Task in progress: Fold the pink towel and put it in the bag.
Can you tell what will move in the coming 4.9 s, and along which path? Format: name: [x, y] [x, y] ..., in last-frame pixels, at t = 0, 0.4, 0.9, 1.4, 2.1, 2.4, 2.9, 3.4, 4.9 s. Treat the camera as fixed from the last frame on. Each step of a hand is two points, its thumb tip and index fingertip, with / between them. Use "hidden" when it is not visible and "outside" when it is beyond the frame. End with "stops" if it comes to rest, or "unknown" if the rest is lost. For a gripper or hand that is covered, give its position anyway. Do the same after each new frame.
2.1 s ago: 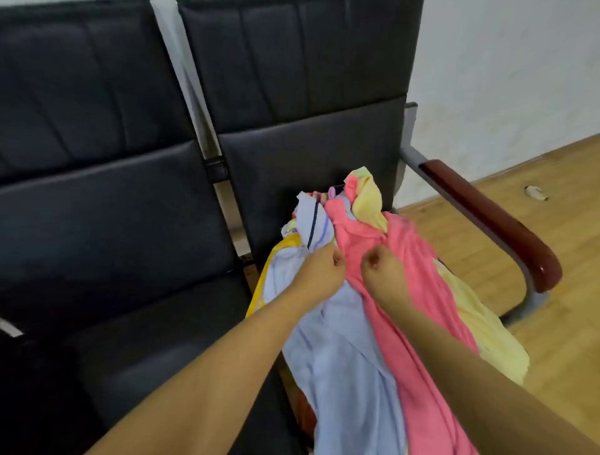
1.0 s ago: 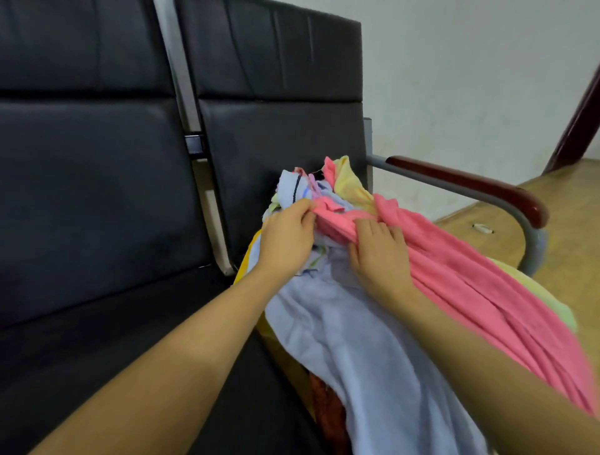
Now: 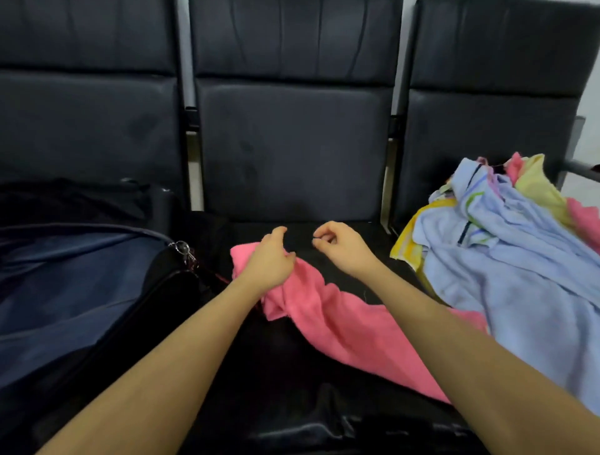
pink towel: [352, 324] [358, 340] [348, 285] [348, 263] [379, 280] [384, 264] [391, 252] [385, 264] [398, 205]
left hand: [289, 253]/[284, 231] [300, 300]/[287, 282] [300, 242]/[307, 235] [307, 187]/[314, 185] [355, 148]/[341, 159] [313, 200]/[303, 191] [270, 126]/[288, 107] [309, 132]/[299, 126] [286, 23]/[289, 26]
right hand: [312, 242]/[312, 239] [325, 289]/[333, 283] [355, 234]/[358, 233] [374, 202]/[354, 179] [381, 171]/[366, 179] [437, 166]/[422, 178] [438, 145]/[419, 132] [355, 155]/[358, 155] [479, 72]/[492, 56]

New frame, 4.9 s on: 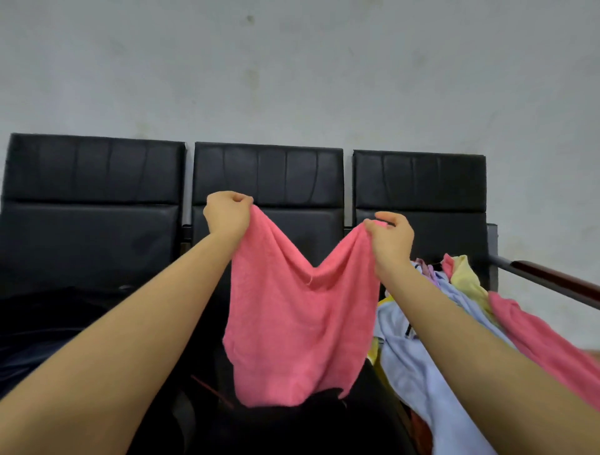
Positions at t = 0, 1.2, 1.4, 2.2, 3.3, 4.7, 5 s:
pink towel: [300, 317] [289, 307] [295, 306] [292, 302] [286, 319] [298, 401] [302, 394]
left hand: [246, 199]/[249, 198] [199, 213]/[195, 212] [194, 220]/[201, 215] [192, 218]/[204, 218] [211, 252]/[221, 245] [220, 365]/[226, 355] [230, 351]/[238, 334]
right hand: [367, 222]/[374, 212] [386, 215]/[381, 202] [395, 231]/[391, 199] [402, 233]/[392, 221] [365, 255]/[350, 253] [361, 359]/[362, 366] [341, 370]/[357, 360]

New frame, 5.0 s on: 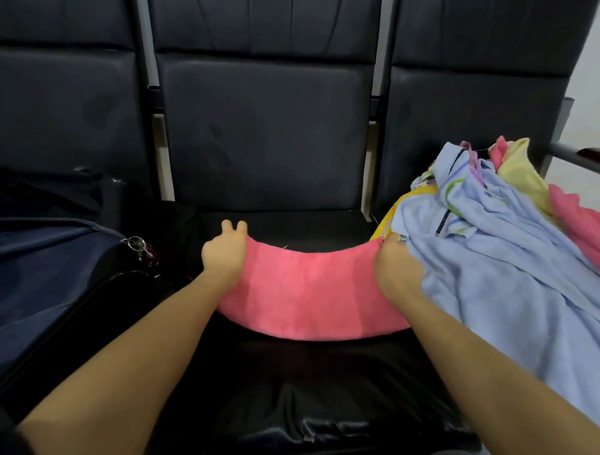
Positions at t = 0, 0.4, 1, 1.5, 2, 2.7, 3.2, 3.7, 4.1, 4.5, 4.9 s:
pink towel: [312, 293] [305, 296] [328, 314] [327, 312] [274, 315] [313, 310] [305, 311] [307, 311] [309, 311] [280, 283] [115, 211]
left hand: [227, 247]/[235, 229] [240, 267]/[244, 246] [241, 310]/[237, 296] [259, 288]/[248, 274] [233, 296]/[236, 271] [279, 298]/[283, 279] [296, 310]/[294, 275] [292, 308]/[296, 280] [280, 297]/[270, 278] [237, 267]/[240, 243] [65, 199]/[76, 179]
right hand: [358, 269]/[378, 260] [352, 266]/[347, 244] [344, 290]/[342, 290] [314, 313]/[318, 284] [269, 292]/[265, 282] [338, 282]/[350, 273] [328, 277]/[334, 271] [318, 291]/[320, 271] [331, 293]/[361, 292] [307, 255]/[325, 243] [157, 165]/[191, 139]

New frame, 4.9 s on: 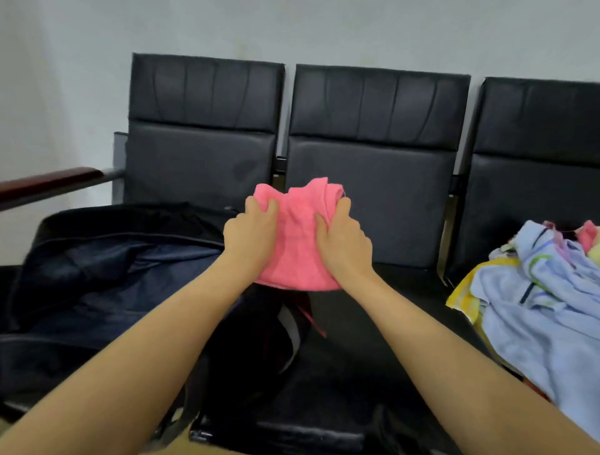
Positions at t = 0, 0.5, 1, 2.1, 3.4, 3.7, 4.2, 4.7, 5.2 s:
pink towel: [297, 237] [168, 240] [150, 278] [158, 278] stops
pink towel: hidden hidden hidden hidden outside outside outside outside [571, 417]
left hand: [256, 226]/[262, 215] [139, 234]/[144, 226] [128, 267]/[131, 254] [147, 226]/[143, 222] outside outside outside [488, 257]/[504, 257] [351, 292]/[363, 286]
right hand: [321, 213]/[338, 199] [193, 221]/[207, 208] [181, 268]/[192, 260] [190, 228]/[195, 221] outside outside outside [536, 285]/[530, 283] [395, 321]/[399, 320]

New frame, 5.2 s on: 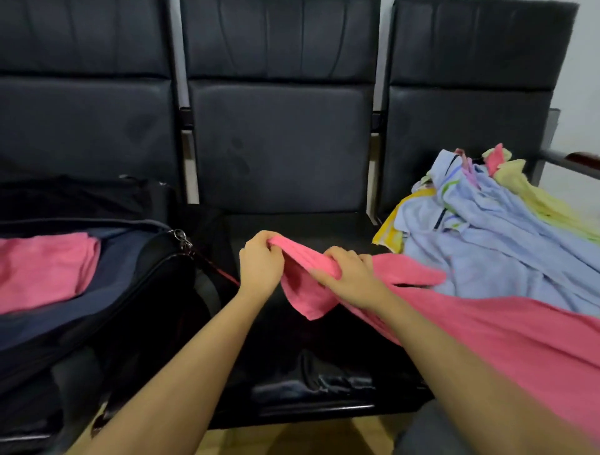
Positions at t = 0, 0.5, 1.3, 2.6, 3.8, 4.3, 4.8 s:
pink towel: [459, 324] [408, 311] [390, 306] [351, 306] [337, 248] [296, 214] [310, 228]
left hand: [267, 247]/[281, 238] [286, 290]/[269, 255] [281, 287]/[282, 278] [283, 233]/[278, 248] [224, 109]/[244, 97] [263, 71]/[280, 51] [316, 76]/[304, 102]
right hand: [312, 268]/[321, 266] [315, 289]/[318, 269] [337, 274]/[342, 287] [296, 244]/[292, 248] [381, 87]/[373, 78] [370, 54]/[357, 4] [330, 101]/[354, 76]

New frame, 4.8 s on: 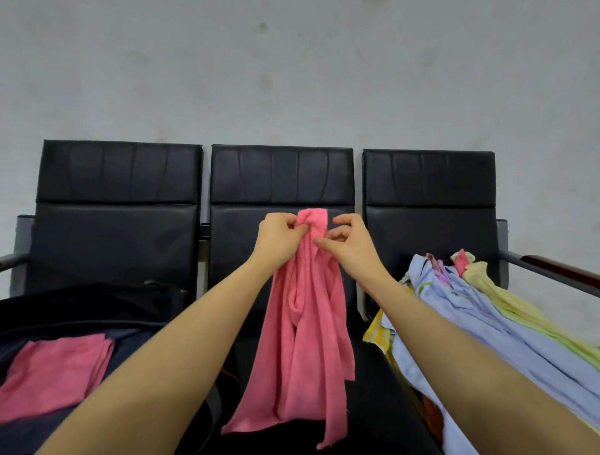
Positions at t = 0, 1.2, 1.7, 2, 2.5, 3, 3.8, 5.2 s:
pink towel: [302, 333] [296, 337] [306, 336] [310, 308] [313, 303] [315, 303] [308, 297] [315, 279]
left hand: [304, 224]/[296, 240] [282, 239]/[286, 237] [266, 221]/[268, 231] [253, 213]/[247, 195] [220, 204]/[229, 190] [226, 217]/[229, 209] [211, 203]/[227, 203] [246, 226]/[254, 221]
right hand: [313, 241]/[329, 224] [312, 228]/[311, 237] [360, 228]/[358, 217] [389, 202]/[389, 188] [411, 222]/[409, 196] [405, 215]/[408, 193] [407, 210]/[397, 208] [388, 225]/[378, 219]

